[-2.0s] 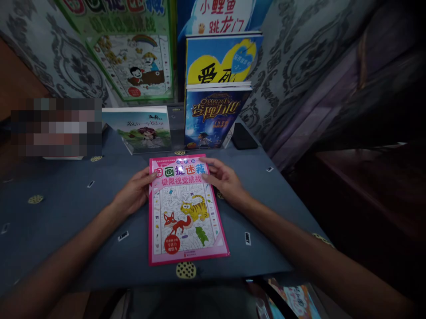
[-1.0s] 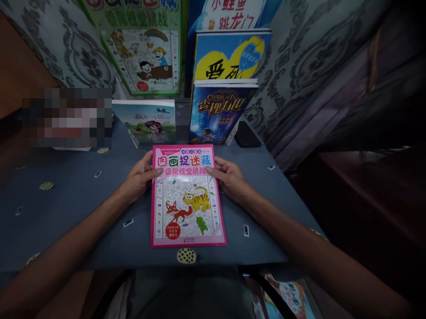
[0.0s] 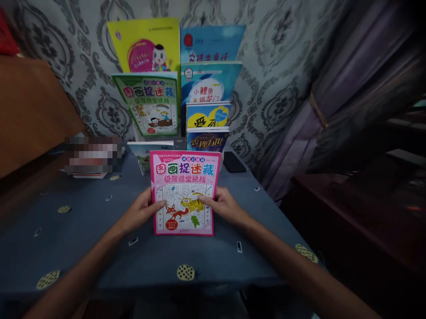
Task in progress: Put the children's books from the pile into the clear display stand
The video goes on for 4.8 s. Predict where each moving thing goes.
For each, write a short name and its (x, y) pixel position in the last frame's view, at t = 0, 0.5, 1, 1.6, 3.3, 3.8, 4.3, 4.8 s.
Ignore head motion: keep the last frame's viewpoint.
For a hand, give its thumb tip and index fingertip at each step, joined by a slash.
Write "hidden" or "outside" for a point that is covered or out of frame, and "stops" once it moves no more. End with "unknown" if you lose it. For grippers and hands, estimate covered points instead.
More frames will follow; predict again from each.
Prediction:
pink picture book with tiger and fox: (184, 195) (184, 197) (180, 197) (168, 189) (149, 85) (151, 92) (150, 99) (153, 103)
left hand: (168, 200)/(170, 187) (165, 202)/(169, 193) (159, 205)/(166, 198) (144, 196)/(149, 196) (128, 93)/(128, 87) (129, 97)/(128, 92) unknown
right hand: (198, 197)/(191, 194) (203, 207)/(192, 199) (199, 204)/(192, 200) (189, 192)/(182, 189) (168, 93)/(167, 87) (175, 93)/(172, 89) (174, 98)/(172, 96) (172, 92)/(175, 86)

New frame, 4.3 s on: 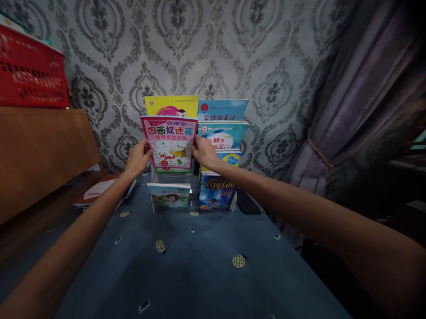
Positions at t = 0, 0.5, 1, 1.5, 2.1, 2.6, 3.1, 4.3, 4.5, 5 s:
right hand: (192, 146)/(189, 143) (191, 142)/(193, 136) (191, 144)/(194, 137) (196, 142)/(196, 133) (195, 140)/(192, 139) (194, 139)/(192, 132) (191, 149)/(184, 139) (192, 151)/(183, 146) stops

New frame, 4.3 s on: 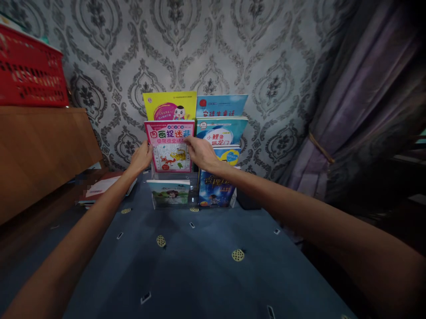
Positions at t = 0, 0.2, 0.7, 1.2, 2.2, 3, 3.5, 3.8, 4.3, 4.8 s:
reddish-brown picture book with girl on cover: (103, 186) (103, 186) (103, 186) (103, 186) (103, 186) (107, 186) (108, 189) (107, 191) (114, 205) (139, 235)
left hand: (151, 145)/(152, 145) (151, 145)/(152, 145) (151, 147)/(152, 147) (152, 148)/(152, 149) (152, 150)/(153, 151) (119, 201)/(113, 190) (113, 203)/(113, 194) (110, 204)/(111, 200) (123, 217)/(125, 218) (157, 239)/(165, 225)
right hand: (191, 147)/(182, 142) (191, 147)/(182, 143) (191, 148)/(183, 143) (190, 149)/(182, 145) (192, 158)/(184, 157) (200, 223)/(194, 226) (201, 225)/(194, 229) (202, 226)/(194, 229) stops

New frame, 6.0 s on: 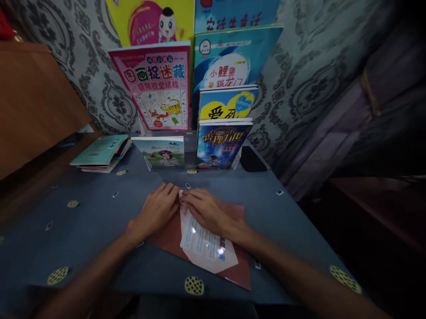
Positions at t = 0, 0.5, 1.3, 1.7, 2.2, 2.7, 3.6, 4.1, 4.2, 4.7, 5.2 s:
reddish-brown picture book with girl on cover: (201, 235) (203, 232) (202, 220) (205, 216) (205, 215) (205, 214) (204, 210) (206, 196) (213, 192) (211, 184) (194, 214)
left hand: (176, 201)/(178, 196) (178, 203)/(185, 196) (196, 234)/(211, 220) (204, 248)/(212, 209) (205, 248)/(211, 215) (206, 255)/(212, 216) (202, 240)/(212, 229) (191, 210)/(201, 209) (190, 199)/(195, 199) (184, 169)/(184, 173) (180, 186)/(174, 190)
right hand: (188, 202)/(180, 201) (200, 217)/(193, 201) (218, 208)/(208, 195) (207, 200)/(195, 186) (184, 191)/(177, 187) (194, 188)/(189, 180) (216, 189)/(209, 187) (229, 171)/(220, 191) (237, 167)/(225, 186) (239, 175)/(229, 175) (222, 187)/(218, 184)

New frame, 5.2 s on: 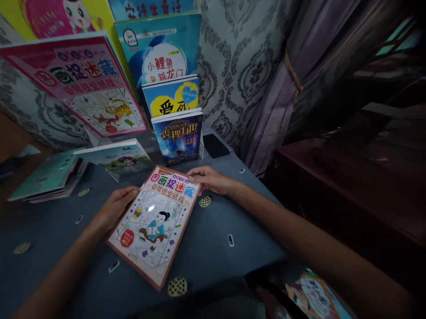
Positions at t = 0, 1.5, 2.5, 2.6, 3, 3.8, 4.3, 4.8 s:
left hand: (145, 192)/(142, 197) (188, 207)/(183, 195) (188, 207)/(182, 195) (187, 207)/(182, 195) (189, 209)/(183, 195) (178, 201)/(174, 189) (184, 229)/(183, 207) (182, 252)/(188, 231)
right hand: (187, 181)/(184, 179) (187, 178)/(184, 184) (188, 178)/(185, 185) (189, 178)/(186, 186) (193, 190)/(196, 199) (187, 187)/(183, 189) (182, 185)/(175, 183) (181, 186)/(174, 182)

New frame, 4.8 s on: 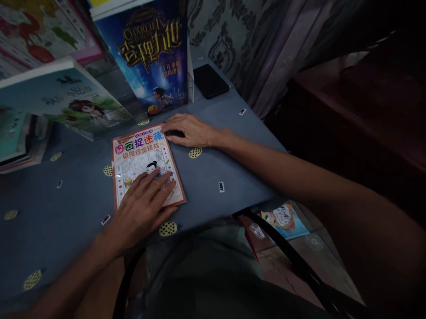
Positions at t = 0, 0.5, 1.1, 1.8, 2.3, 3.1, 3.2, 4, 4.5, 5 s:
left hand: (172, 202)/(177, 183) (174, 192)/(177, 180) (171, 191)/(177, 179) (173, 193)/(177, 179) (170, 193)/(176, 179) (138, 178)/(137, 161) (138, 177)/(137, 161) (133, 176)/(131, 159) (132, 176)/(124, 158) (101, 167)/(91, 156)
right hand: (167, 137)/(159, 134) (168, 155)/(160, 159) (167, 155)/(164, 165) (167, 167)/(172, 180) (186, 195)/(181, 198) (151, 189)/(154, 188) (145, 185)/(145, 181) (142, 157)/(146, 135) (155, 196)/(151, 168) (155, 195)/(150, 167)

